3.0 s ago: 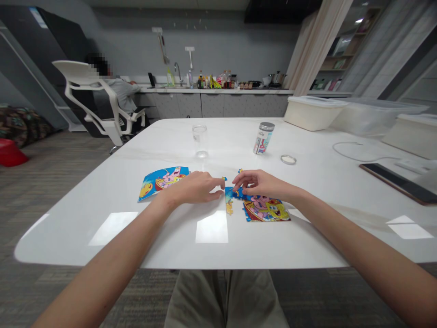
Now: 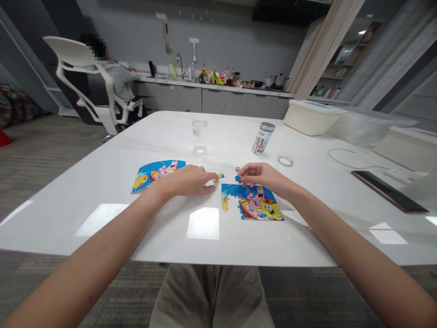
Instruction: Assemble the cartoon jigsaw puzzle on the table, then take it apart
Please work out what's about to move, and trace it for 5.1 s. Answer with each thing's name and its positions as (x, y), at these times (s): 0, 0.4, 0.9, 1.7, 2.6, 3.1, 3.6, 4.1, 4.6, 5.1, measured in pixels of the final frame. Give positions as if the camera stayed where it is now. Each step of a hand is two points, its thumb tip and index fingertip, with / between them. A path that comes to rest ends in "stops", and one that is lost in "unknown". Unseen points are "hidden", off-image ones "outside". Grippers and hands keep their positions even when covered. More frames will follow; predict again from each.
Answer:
blue puzzle piece: (238, 179) (237, 186) (228, 200) hidden (261, 172) (261, 175) (261, 174) (261, 174) hidden hidden
left hand: (211, 186)/(215, 182) (212, 186)/(214, 182) (212, 187)/(214, 183) (212, 186)/(213, 183) (212, 186)/(213, 182) (211, 186)/(214, 183) (211, 186)/(212, 183) (211, 184)/(211, 181) (220, 177)/(218, 176) (218, 177)/(218, 175)
right hand: (239, 181)/(240, 178) (239, 188)/(236, 187) (232, 207)/(231, 205) (262, 168)/(259, 168) (260, 173)/(261, 173) (265, 175)/(263, 175) (253, 178)/(248, 174) (252, 179)/(250, 176) (258, 178)/(250, 176) (258, 178)/(250, 175)

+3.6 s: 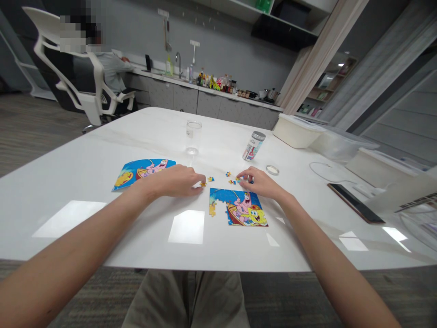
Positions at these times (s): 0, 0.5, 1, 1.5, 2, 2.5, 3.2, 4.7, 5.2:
left hand: (200, 189)/(201, 186) (200, 187)/(200, 184) (210, 181)/(208, 180) (208, 180)/(208, 178) (209, 184)/(207, 182) (210, 187)/(208, 186) (205, 179)/(205, 182) (200, 184)/(199, 184) (200, 186)/(198, 185)

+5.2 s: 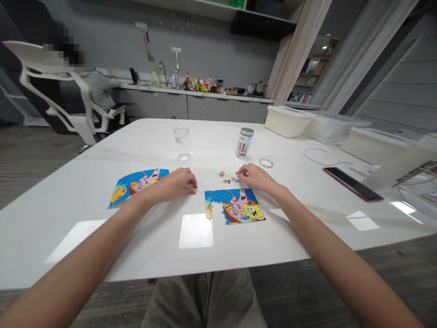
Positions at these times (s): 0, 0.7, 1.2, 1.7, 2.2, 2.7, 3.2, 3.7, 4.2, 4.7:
blue puzzle piece: hidden hidden hidden (246, 177) (246, 177) (246, 177) (246, 179) (234, 177) (216, 194) (215, 198)
yellow puzzle piece: (196, 190) (194, 192) (204, 190) (213, 193) (234, 168) (249, 170) (248, 171) (247, 172) stops
left hand: (195, 190)/(193, 189) (194, 196)/(190, 194) (203, 189)/(204, 192) (213, 195)/(210, 192) (191, 186)/(186, 189) (190, 188)/(187, 188) (189, 187)/(187, 188) (193, 190)/(191, 191) (201, 212)/(211, 213) (202, 214)/(210, 215)
right hand: (240, 175)/(239, 176) (239, 176)/(239, 177) (234, 176)/(232, 176) (216, 190)/(216, 194) (236, 168)/(232, 167) (249, 171)/(247, 171) (245, 179)/(246, 178) (237, 178)/(234, 177) (219, 199)/(219, 194) (219, 202)/(218, 198)

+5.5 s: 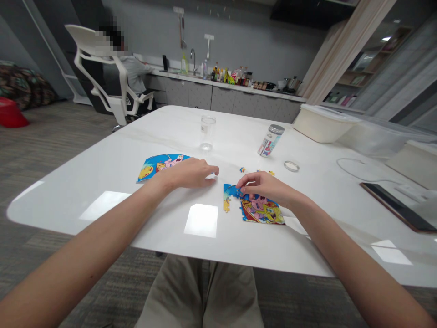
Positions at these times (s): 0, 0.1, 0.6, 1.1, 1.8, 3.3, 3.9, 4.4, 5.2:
blue puzzle piece: (238, 190) (238, 191) (237, 191) (238, 192) (236, 189) (239, 199) stops
left hand: (212, 180)/(214, 176) (212, 181)/(214, 178) (213, 181)/(215, 178) (222, 187)/(225, 184) (232, 195)/(231, 198) (226, 208)/(237, 207) (227, 210)/(237, 207) (226, 210)/(237, 207) (216, 188)/(218, 181)
right hand: (240, 193)/(238, 191) (240, 192)/(237, 192) (238, 193)/(236, 190) (240, 195)/(239, 186) (238, 193)/(238, 187) (247, 201)/(241, 205) (247, 202)/(241, 208) (248, 202)/(241, 209) (259, 173)/(252, 175)

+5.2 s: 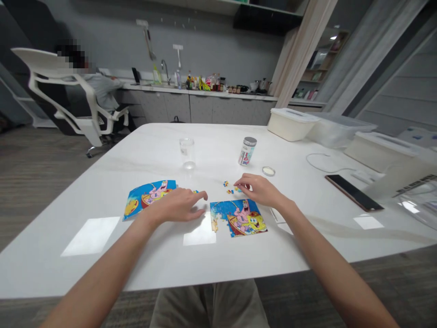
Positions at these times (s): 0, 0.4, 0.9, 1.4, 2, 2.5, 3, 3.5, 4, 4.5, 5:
left hand: (204, 209)/(205, 201) (190, 193)/(190, 192) (191, 194)/(189, 193) (198, 199)/(197, 195) (198, 200)/(200, 195) (200, 201)/(201, 195) (202, 203)/(202, 198) (202, 204)/(203, 200) (197, 200)/(199, 196) (199, 201)/(201, 195) (199, 200)/(202, 194)
right hand: (240, 187)/(234, 189) (255, 178)/(249, 180) (262, 180)/(257, 178) (249, 179)/(245, 175) (254, 182)/(249, 180) (250, 185)/(244, 182) (249, 186)/(244, 184) (253, 189)/(243, 185) (253, 188)/(244, 185) (250, 189)/(244, 185) (248, 192)/(242, 188)

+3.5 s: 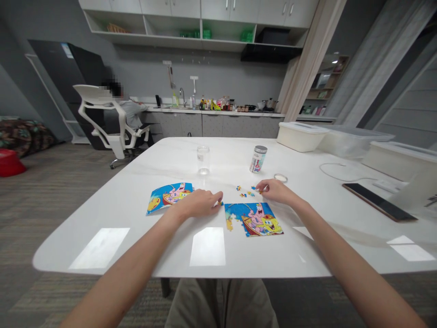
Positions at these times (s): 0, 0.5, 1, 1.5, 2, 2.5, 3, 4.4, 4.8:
yellow puzzle piece: (257, 189) (258, 188) (259, 189) (257, 191) (260, 197) (261, 198) (258, 191) (260, 194) hidden
right hand: (266, 194)/(255, 191) (267, 193)/(257, 191) (263, 195)/(257, 190) (261, 197)/(255, 194) (262, 200)/(257, 194) (262, 199)/(261, 197) (260, 192)/(255, 193) (270, 190)/(259, 188) (252, 191)/(249, 190)

